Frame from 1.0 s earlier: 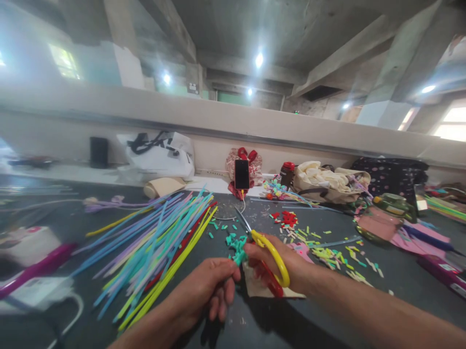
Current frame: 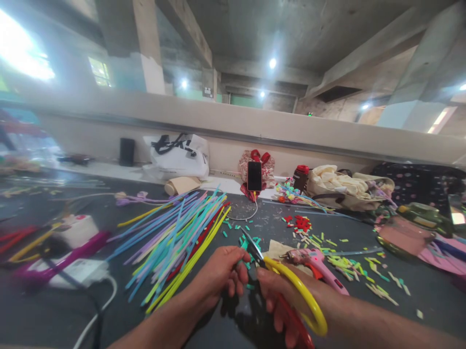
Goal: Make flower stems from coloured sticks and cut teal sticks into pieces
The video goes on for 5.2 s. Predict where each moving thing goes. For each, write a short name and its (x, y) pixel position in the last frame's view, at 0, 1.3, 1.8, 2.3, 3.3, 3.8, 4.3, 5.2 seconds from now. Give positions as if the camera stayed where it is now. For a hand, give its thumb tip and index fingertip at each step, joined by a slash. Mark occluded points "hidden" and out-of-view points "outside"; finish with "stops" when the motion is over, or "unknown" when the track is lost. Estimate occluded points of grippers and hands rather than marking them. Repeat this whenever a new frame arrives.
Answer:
scissors with yellow and red handles: (277, 276) (277, 277) (277, 273) (278, 269) (280, 275) (277, 282) (271, 280) (262, 243)
left hand: (248, 252)/(250, 262) (249, 256)/(251, 266) (249, 262)/(254, 272) (248, 253)/(250, 265) (243, 243)/(247, 254) (240, 241)/(243, 251) (243, 247)/(245, 261) (251, 257)/(254, 274)
right hand: (258, 271)/(262, 293) (265, 279)/(271, 300) unknown

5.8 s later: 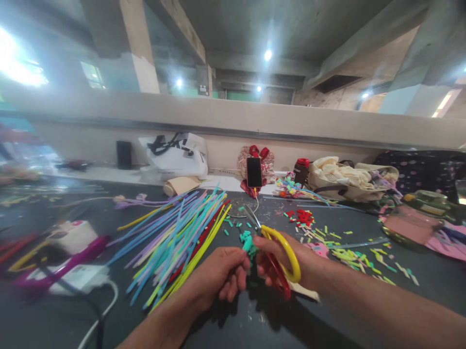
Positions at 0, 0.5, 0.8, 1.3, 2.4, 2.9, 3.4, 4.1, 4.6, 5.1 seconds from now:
scissors with yellow and red handles: (269, 244) (278, 274) (273, 276) (275, 273) (286, 270) (272, 255) (274, 265) (277, 282) (273, 279) hidden
short teal sticks: (249, 250) (248, 256) (248, 258) (249, 257) (250, 253) (256, 271) (260, 273) (248, 257) stops
left hand: (248, 254)/(249, 271) (243, 251)/(247, 264) (243, 252)/(247, 264) (245, 259)/(249, 269) (249, 249)/(251, 267) (259, 272)/(264, 301) (261, 279)/(265, 302) (242, 249)/(247, 261) (242, 261)/(247, 272) (245, 266)/(251, 275)
right hand: (256, 243)/(256, 253) (263, 270)/(259, 290) (256, 274)/(254, 290) (264, 281)/(273, 304) (267, 270)/(270, 291) (256, 268)/(256, 276) unknown

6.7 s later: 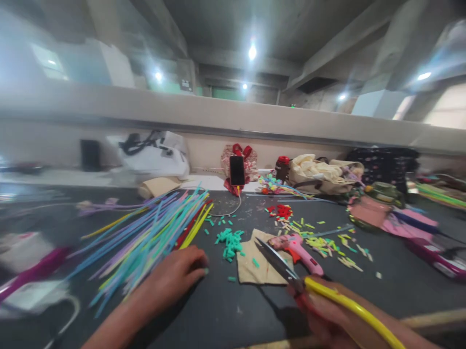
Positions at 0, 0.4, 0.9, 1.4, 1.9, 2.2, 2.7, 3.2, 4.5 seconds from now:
scissors with yellow and red handles: hidden (349, 289) (370, 249) (322, 213) stops
left hand: (204, 268)/(207, 268) (211, 254)/(213, 256) (208, 241)/(208, 233) (205, 244)/(206, 239) (211, 251)/(211, 245) (202, 245)/(207, 241) (195, 236)/(201, 234) (198, 236)/(204, 233) (217, 239)/(218, 235)

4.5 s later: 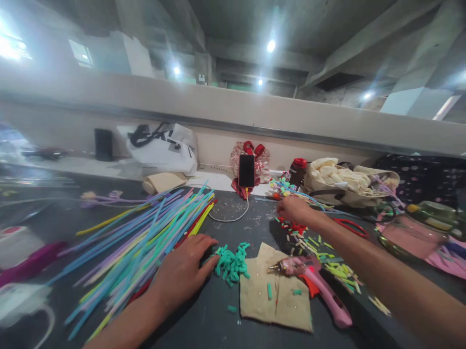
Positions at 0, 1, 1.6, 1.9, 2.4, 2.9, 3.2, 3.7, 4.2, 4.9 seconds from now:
pile of cut teal pieces: (232, 263) (232, 263) (232, 270) (236, 258) (226, 252) (211, 255) hidden hidden hidden (201, 260)
small teal piece: (269, 291) (269, 291) (269, 291) (269, 291) (258, 269) (248, 249) (242, 248) hidden hidden hidden
left hand: (217, 255)/(219, 248) (218, 258)/(218, 255) (228, 296)/(240, 261) (236, 275)/(244, 274) (227, 269)/(236, 264) (243, 268)/(242, 274) (232, 254)/(231, 258) (228, 254)/(239, 247) (233, 244)/(238, 244) (233, 287)/(231, 292)
right hand: (281, 213)/(281, 213) (298, 232)/(292, 233) (310, 241)/(309, 247) (315, 267)/(312, 272) (277, 296)/(273, 300) (259, 249)/(257, 251) (248, 240)/(240, 240) (264, 238)/(255, 239) (318, 286)/(311, 291) (305, 287)/(297, 284)

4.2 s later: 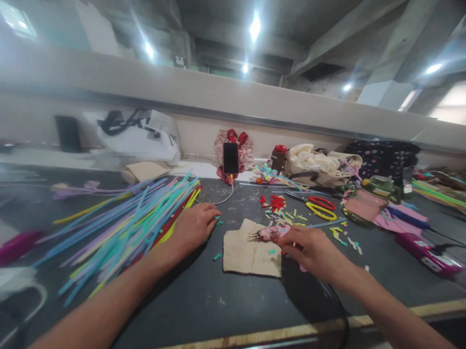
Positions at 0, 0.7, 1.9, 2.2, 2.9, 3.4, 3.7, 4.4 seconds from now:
bunch of yellow sticks: (178, 218) (178, 218) (168, 227) (161, 231) (154, 226) (153, 216) (149, 211) (177, 234)
left hand: (217, 220)/(222, 221) (217, 252)/(215, 258) (144, 261)/(147, 263) (144, 256)/(143, 261) (130, 249)/(135, 252) (137, 236)/(140, 237) (139, 232)/(137, 229) (178, 253)/(181, 244)
right hand: (285, 242)/(280, 247) (277, 246)/(271, 245) (184, 246)/(182, 246) (190, 246)/(192, 247) (204, 242)/(201, 243) (185, 236)/(183, 238) (190, 234)/(185, 237) (168, 239)/(170, 247)

